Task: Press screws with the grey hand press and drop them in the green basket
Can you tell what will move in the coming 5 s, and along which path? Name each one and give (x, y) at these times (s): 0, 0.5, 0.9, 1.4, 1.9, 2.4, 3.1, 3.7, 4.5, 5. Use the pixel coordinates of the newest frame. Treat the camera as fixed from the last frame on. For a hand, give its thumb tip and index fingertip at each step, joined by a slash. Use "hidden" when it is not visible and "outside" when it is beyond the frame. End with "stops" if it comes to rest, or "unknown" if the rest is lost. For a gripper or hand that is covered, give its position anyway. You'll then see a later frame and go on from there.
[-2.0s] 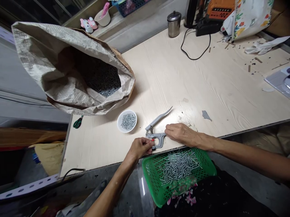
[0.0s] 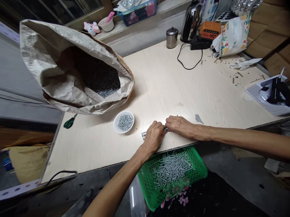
grey hand press: (164, 129) (155, 136) (156, 130) (154, 130) (154, 130) (154, 130) (153, 132) (154, 134) (156, 137) (156, 136)
small silver screw: hidden hidden hidden hidden hidden (135, 132) (148, 141) (150, 144) (153, 148) (153, 147)
left hand: (168, 129)/(166, 132) (149, 143)/(146, 150) (147, 145)/(146, 150) (120, 127)/(122, 126) (123, 120)/(125, 121) (137, 134)/(136, 133) (150, 140)/(148, 142) (153, 144)/(149, 148) (156, 147)/(151, 152) (157, 146)/(152, 152)
right hand: (167, 127)/(170, 131) (165, 135)/(163, 133) (164, 125)/(164, 127) (163, 125)/(162, 127) (164, 124)/(162, 127) (164, 124)/(163, 127) (165, 126)/(163, 130) (165, 126)/(167, 131) (166, 131)/(168, 134) (166, 140)/(156, 125)

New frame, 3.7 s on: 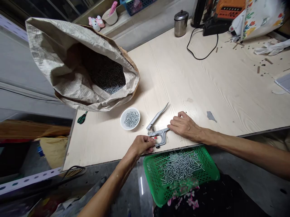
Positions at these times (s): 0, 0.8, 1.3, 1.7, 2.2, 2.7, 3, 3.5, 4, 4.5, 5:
grey hand press: (160, 131) (163, 134) (163, 134) (163, 134) (165, 133) (169, 128) (164, 132) (160, 133) (157, 129) stops
left hand: (159, 141)/(155, 146) (163, 145)/(157, 150) (163, 144)/(158, 150) (162, 145)/(159, 149) (169, 137)/(165, 124) (172, 129)/(169, 129) (162, 130)/(159, 123) (157, 142)/(155, 148) (148, 139)/(148, 146) (132, 119)/(131, 121) (139, 129)/(140, 128)
right hand: (172, 124)/(173, 128) (173, 128)/(175, 132) (173, 138)/(162, 122) (173, 135)/(163, 118) (172, 133)/(167, 122) (173, 125)/(175, 127) (176, 134)/(168, 123) (172, 129)/(172, 131) (170, 127)/(170, 130) stops

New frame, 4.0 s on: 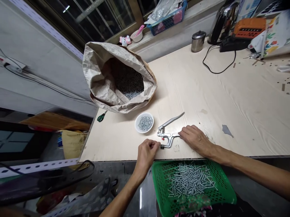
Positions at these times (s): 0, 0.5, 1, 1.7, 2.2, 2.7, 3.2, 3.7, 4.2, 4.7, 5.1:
grey hand press: (169, 135) (169, 135) (169, 134) (169, 138) (169, 142) (170, 142) (177, 140) (179, 137) (169, 140) (169, 133) (169, 133)
small silver screw: hidden hidden (153, 131) (163, 144) (165, 151) (165, 152) hidden hidden hidden hidden hidden
left hand: (161, 143)/(160, 150) (146, 123)/(145, 124) (153, 132)/(153, 132) (165, 143)/(162, 146) (169, 151)/(160, 156) (170, 151)/(162, 155) (180, 143)/(178, 127) (181, 137)/(178, 131) (164, 148)/(160, 153) (153, 136)/(153, 134) (147, 119)/(148, 119)
right hand: (183, 135)/(182, 138) (181, 134)/(181, 137) (183, 133)/(183, 138) (183, 135)/(183, 139) (181, 141)/(183, 141) (183, 144)/(175, 126) (185, 143)/(179, 131) (183, 136)/(181, 132) (179, 133)/(181, 136) (182, 129)/(183, 133) (181, 130)/(183, 132)

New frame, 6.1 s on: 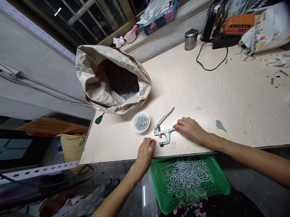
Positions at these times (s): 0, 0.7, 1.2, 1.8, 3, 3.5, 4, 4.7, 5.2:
grey hand press: (165, 131) (164, 134) (165, 136) (166, 139) (173, 136) (166, 141) (165, 133) stops
small silver screw: hidden (158, 141) (160, 144) (161, 149) hidden hidden hidden hidden hidden
left hand: (151, 145)/(155, 144) (160, 140)/(158, 142) (164, 144)/(159, 147) (165, 149)/(161, 152) (175, 138)/(174, 136) (161, 146)/(155, 151) (159, 157)/(158, 159) (145, 119)/(146, 119) (145, 117)/(146, 117)
right hand: (177, 128)/(177, 129) (176, 131)/(178, 134) (176, 131)/(179, 135) (179, 143)/(168, 123) (177, 135)/(180, 137) (178, 141)/(178, 139) (175, 127)/(176, 129) stops

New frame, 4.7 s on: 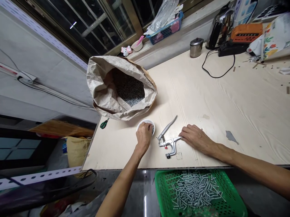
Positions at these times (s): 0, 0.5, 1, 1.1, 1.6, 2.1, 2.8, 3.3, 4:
grey hand press: (171, 141) (170, 141) (169, 141) (169, 141) (169, 140) (169, 140) (170, 140) (169, 144) (170, 147)
small silver screw: hidden hidden hidden hidden hidden hidden (163, 148) (163, 153) (165, 157)
left hand: (150, 126)/(151, 126) (150, 125)/(151, 124) (146, 122)/(147, 123) (146, 123)/(147, 123) (149, 122)/(150, 124) (155, 147)/(157, 149) (163, 146)/(162, 149) (165, 152)/(164, 154) (170, 156)/(165, 160)
right hand: (181, 136)/(181, 138) (181, 136)/(180, 138) (181, 136)/(181, 138) (181, 135)/(181, 138) (181, 135)/(181, 138) (181, 135)/(181, 138) (181, 135)/(183, 139) (182, 139)/(183, 143) (180, 149)/(175, 135)

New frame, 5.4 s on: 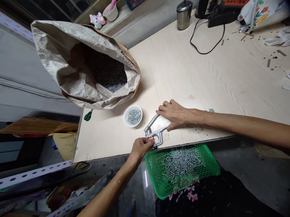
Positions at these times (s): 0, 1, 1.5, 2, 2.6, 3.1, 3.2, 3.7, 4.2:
grey hand press: (157, 131) (165, 123) (165, 117) (156, 128) stops
left hand: (157, 139)/(153, 145) (168, 124)/(165, 114) (168, 118)/(165, 119) (147, 135)/(147, 139) (154, 153)/(155, 154) (128, 117)/(130, 116) (128, 117)/(130, 117) (144, 136)/(146, 138) (144, 139)/(145, 135)
right hand: (167, 130)/(161, 116) (171, 124)/(166, 116) (166, 116)/(168, 117) (164, 126)/(163, 125) (164, 123)/(165, 124) stops

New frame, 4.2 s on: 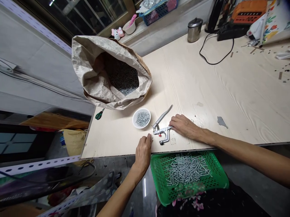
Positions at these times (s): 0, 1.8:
grey hand press: (164, 130) (165, 136)
left hand: (150, 141)/(152, 138) (165, 144)/(159, 150)
right hand: (171, 126)/(172, 127) (174, 132)/(175, 135)

